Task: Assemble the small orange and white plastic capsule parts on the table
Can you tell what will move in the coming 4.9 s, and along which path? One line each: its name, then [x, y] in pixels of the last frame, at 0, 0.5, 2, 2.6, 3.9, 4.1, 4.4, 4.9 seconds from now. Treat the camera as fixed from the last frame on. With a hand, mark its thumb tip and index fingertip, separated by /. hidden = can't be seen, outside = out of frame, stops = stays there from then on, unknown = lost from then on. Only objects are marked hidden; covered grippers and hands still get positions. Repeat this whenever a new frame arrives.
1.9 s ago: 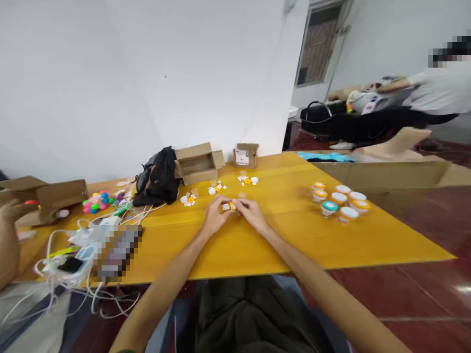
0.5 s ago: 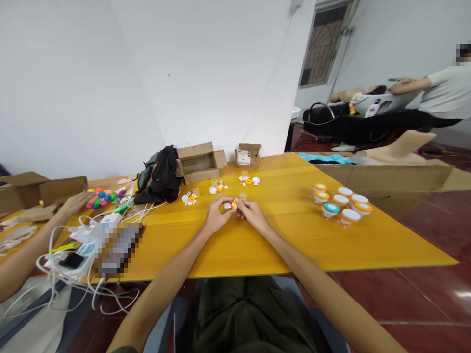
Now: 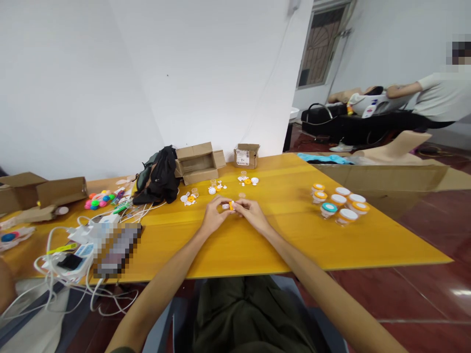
right hand: [230, 205]/[231, 211] [234, 201]/[234, 208] [231, 205]/[228, 203] [233, 205]/[230, 203] [233, 200]/[233, 213] [241, 197]/[235, 195] [241, 202]/[231, 197] [237, 202]/[233, 198]

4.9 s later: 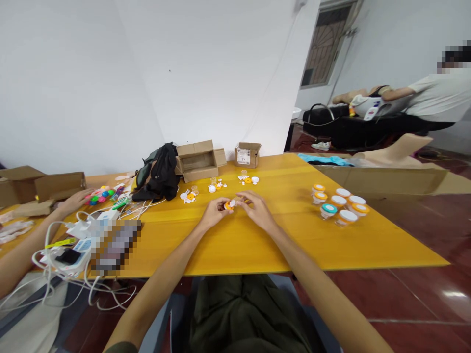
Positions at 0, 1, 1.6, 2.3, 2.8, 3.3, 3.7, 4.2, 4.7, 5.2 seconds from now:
left hand: [234, 212]/[233, 204] [233, 206]/[230, 199] [232, 203]/[232, 203] [234, 208]/[232, 200] [235, 210]/[232, 201] [233, 206]/[231, 199] [233, 207]/[231, 200] [231, 201]/[230, 206] [232, 203]/[231, 202] [230, 200]/[230, 203]
right hand: [236, 201]/[232, 197] [233, 203]/[232, 203] [233, 207]/[230, 204] [234, 203]/[238, 215] [235, 198]/[240, 216] [230, 208]/[231, 205] [232, 205]/[235, 215] [233, 209]/[229, 205] stops

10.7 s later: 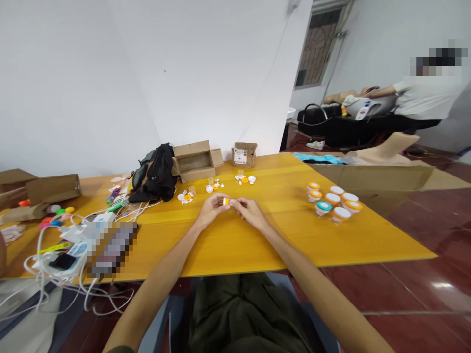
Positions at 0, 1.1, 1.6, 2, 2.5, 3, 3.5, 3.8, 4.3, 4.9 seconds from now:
orange and white capsule assembly: [227, 202] [227, 203] [228, 203] [227, 203] [227, 203] [228, 202] [227, 203] [228, 203] [228, 203] [269, 190]
clear plastic capsule cup: [233, 203] [232, 203] [233, 203] [232, 203] [233, 203] [233, 203] [232, 204] [233, 205] [231, 207] [270, 195]
right hand: [230, 200]/[233, 209] [229, 203]/[232, 208] [231, 199]/[232, 207] [229, 203]/[231, 205] [230, 200]/[231, 210] [230, 199]/[234, 212] [228, 203]/[230, 208] [228, 202]/[232, 212] [230, 210]/[225, 191] [284, 186]/[279, 182]

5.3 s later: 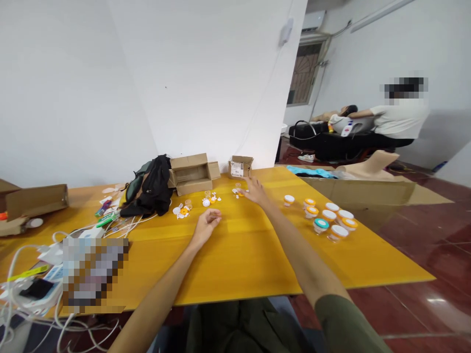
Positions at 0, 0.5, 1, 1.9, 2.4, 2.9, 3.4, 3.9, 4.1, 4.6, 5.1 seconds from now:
round white plastic cap: [250, 194] [250, 194] [250, 194] [250, 194] [250, 194] [250, 194] [250, 194] [250, 194] [250, 194] [240, 218] hidden
clear plastic capsule cup: [238, 186] hidden hidden hidden hidden hidden hidden [233, 212] [234, 211] [234, 209] [230, 210]
small white plastic parts: [235, 192] [234, 192] [228, 211] [221, 221] [225, 226] [225, 226] [225, 226] [226, 222] [226, 220] stops
left hand: [222, 219]/[219, 214] [223, 219]/[221, 216] [221, 218]/[219, 215] [213, 216]/[216, 214] [220, 223]/[222, 222] [218, 224]/[219, 225] [215, 221]/[220, 224] [220, 224]/[224, 223] [227, 232]/[234, 228] [227, 232]/[230, 232] [220, 230]/[225, 226]
right hand: [238, 189]/[239, 180] [231, 193]/[230, 193] [225, 212]/[224, 213] [215, 221]/[216, 220] [220, 218]/[220, 218] [222, 216]/[220, 211] [223, 219]/[221, 221] [230, 212]/[225, 211] [233, 208]/[229, 206] [235, 221]/[232, 220] [227, 232]/[227, 228]

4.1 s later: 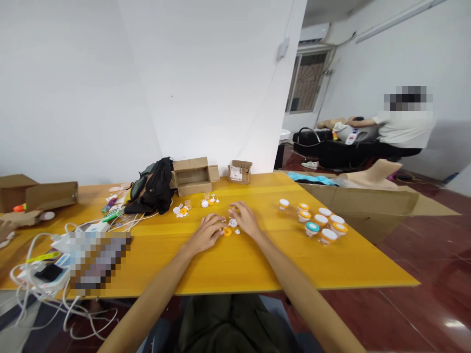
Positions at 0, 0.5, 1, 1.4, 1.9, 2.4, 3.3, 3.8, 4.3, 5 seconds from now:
orange plastic disc: [227, 231] [227, 231] [227, 229] [228, 228] [232, 220] [236, 227] [232, 233] [229, 235] stops
left hand: [223, 232]/[231, 229] [223, 233]/[227, 232] [217, 230]/[222, 227] [210, 229]/[217, 222] [213, 233]/[222, 226] [214, 233]/[222, 226] [213, 232]/[221, 225] [215, 228]/[221, 228] [220, 229]/[222, 228] [216, 229]/[217, 230]
right hand: [231, 210]/[227, 208] [232, 222]/[229, 221] [223, 232]/[224, 228] [225, 231]/[225, 224] [228, 224]/[229, 220] [234, 234]/[235, 227] [231, 241]/[230, 233] [227, 229]/[227, 227] [231, 214]/[223, 209] [223, 226]/[218, 230]

